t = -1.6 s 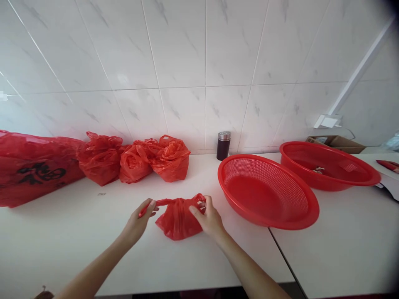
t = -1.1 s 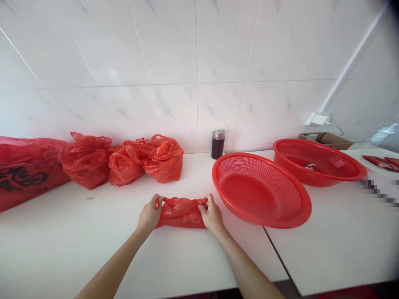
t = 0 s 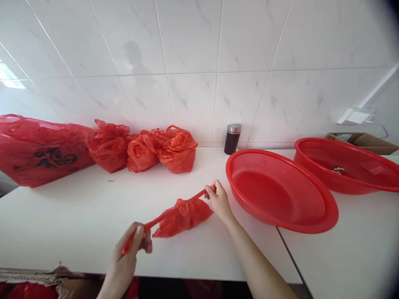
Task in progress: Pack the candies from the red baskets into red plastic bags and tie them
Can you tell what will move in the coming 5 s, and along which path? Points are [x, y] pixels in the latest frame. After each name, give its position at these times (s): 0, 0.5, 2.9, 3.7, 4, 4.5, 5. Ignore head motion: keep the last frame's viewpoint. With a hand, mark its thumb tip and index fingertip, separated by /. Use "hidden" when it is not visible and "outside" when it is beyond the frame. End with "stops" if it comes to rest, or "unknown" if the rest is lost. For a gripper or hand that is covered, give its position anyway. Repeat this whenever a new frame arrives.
red plastic candy bag: [183, 216] [179, 214] [59, 206] stops
red plastic candy bag: hidden hidden hidden [196, 172] [203, 183] [198, 199] [192, 213]
red plastic basket: [348, 166] [348, 166] [393, 241] [338, 227] stops
left hand: [145, 225]/[148, 240] [164, 218]/[161, 202] [173, 153]/[171, 146] [171, 173]/[176, 179] [152, 192]/[152, 199] [184, 201]/[183, 196] [155, 211]/[156, 208]
right hand: [206, 186]/[213, 192] [192, 189]/[198, 193] [327, 242]/[324, 230] [207, 171]/[214, 157] [232, 176]/[236, 163] [218, 195]/[228, 174] [235, 202]/[233, 181]

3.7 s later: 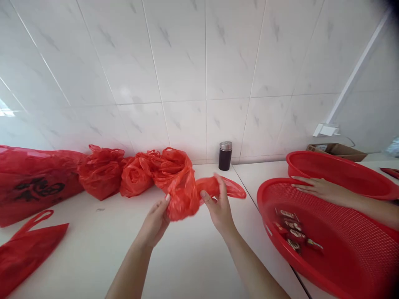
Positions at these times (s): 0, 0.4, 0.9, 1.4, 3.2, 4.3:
red plastic candy bag: [193, 194] [201, 205] [197, 222] [191, 239] [220, 260] [228, 259]
handful of wrapped candies: [294, 230] [294, 230] [294, 230] [294, 230] [267, 201] [232, 252]
left hand: [169, 196]/[174, 202] [149, 219]/[149, 227] [182, 226]/[181, 220] [151, 240]/[152, 238] [194, 258]/[195, 250] [196, 251]/[192, 234]
right hand: [204, 192]/[210, 177] [229, 195]/[232, 182] [217, 216]/[225, 193] [234, 224]/[230, 201] [262, 203]/[260, 199] [272, 211]/[264, 198]

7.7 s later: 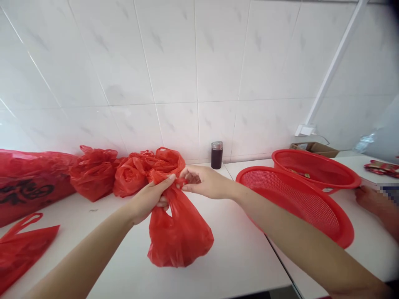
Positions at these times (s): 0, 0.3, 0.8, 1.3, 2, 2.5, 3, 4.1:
red plastic candy bag: [178, 231] [169, 233] [186, 232] [187, 207] [190, 204] [192, 200] stops
left hand: [177, 177]/[174, 194] [186, 201]/[186, 212] [180, 196]/[184, 200] [165, 203]/[169, 210] [177, 194]/[179, 196] [179, 197]/[181, 189] [181, 200]/[184, 191] [174, 204]/[181, 213]
right hand: [182, 186]/[182, 182] [184, 215]/[184, 213] [190, 191]/[190, 198] [211, 189]/[209, 194] [205, 189]/[204, 192] [201, 190]/[203, 188] [204, 192]/[200, 190] [209, 181]/[207, 184]

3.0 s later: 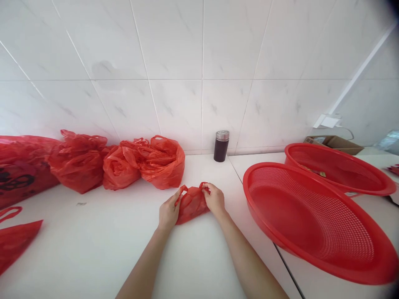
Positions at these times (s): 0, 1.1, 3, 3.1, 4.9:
red bag stuffed with bags: [163, 163] [163, 163] [163, 163] [163, 163] [185, 175]
left hand: [179, 198]/[182, 188] [169, 206]/[178, 214] unknown
right hand: [205, 190]/[201, 188] [212, 179]/[208, 182] [211, 186]/[212, 188] [209, 186]/[210, 188] [198, 191]/[203, 179]

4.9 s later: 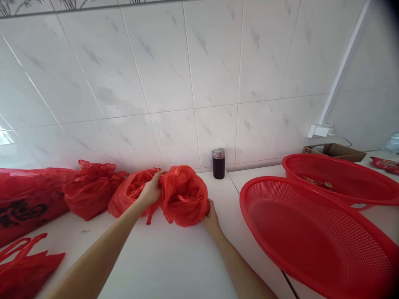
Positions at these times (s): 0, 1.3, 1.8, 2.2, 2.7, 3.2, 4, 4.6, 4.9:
red plastic candy bag: hidden hidden [209, 215] [199, 229] [172, 208] [205, 246] [170, 264] [159, 258] [172, 271]
red plastic basket: [341, 180] [341, 180] [341, 180] [341, 180] [340, 176] [338, 149] [258, 209] [262, 228] [262, 228]
red bag stuffed with bags: [184, 196] [169, 179] stops
crumpled bunch of red bags: hidden [200, 194] [204, 182] [202, 185] stops
orange snack packet: hidden hidden hidden hidden hidden [304, 152] [240, 212] [240, 230] [240, 230]
handful of wrapped candies: hidden hidden hidden hidden hidden [329, 160] [273, 222] [275, 244] [275, 244]

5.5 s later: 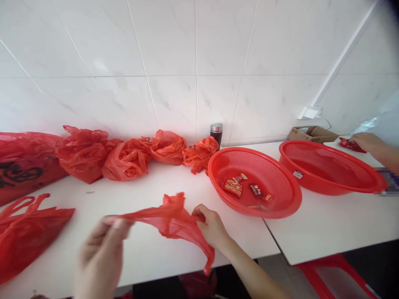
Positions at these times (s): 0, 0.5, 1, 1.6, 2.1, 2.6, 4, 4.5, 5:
red plastic candy bag: [175, 221] [171, 257] [184, 243] [202, 263] [202, 228] [204, 231] [200, 227] [170, 223] [172, 215]
orange snack packet: [233, 187] [233, 187] [233, 187] [231, 184] [230, 182] [198, 220] [203, 216] [179, 220] hidden
handful of wrapped candies: [259, 194] [259, 194] [259, 194] [259, 194] [259, 194] [259, 194] [218, 193] [161, 219] hidden
left hand: [125, 221]/[122, 228] [118, 223]/[114, 219] [153, 238]/[150, 214] [159, 240]/[162, 228] [163, 215]/[160, 205] [179, 220]/[170, 204] [169, 229]/[165, 232] [115, 209]/[111, 212] [80, 175]/[86, 175]
right hand: [199, 222]/[192, 219] [218, 240]/[201, 248] [227, 255]/[202, 221] [235, 193]/[232, 170] [232, 188]/[230, 179] [201, 227]/[197, 209] [213, 211]/[209, 194] unknown

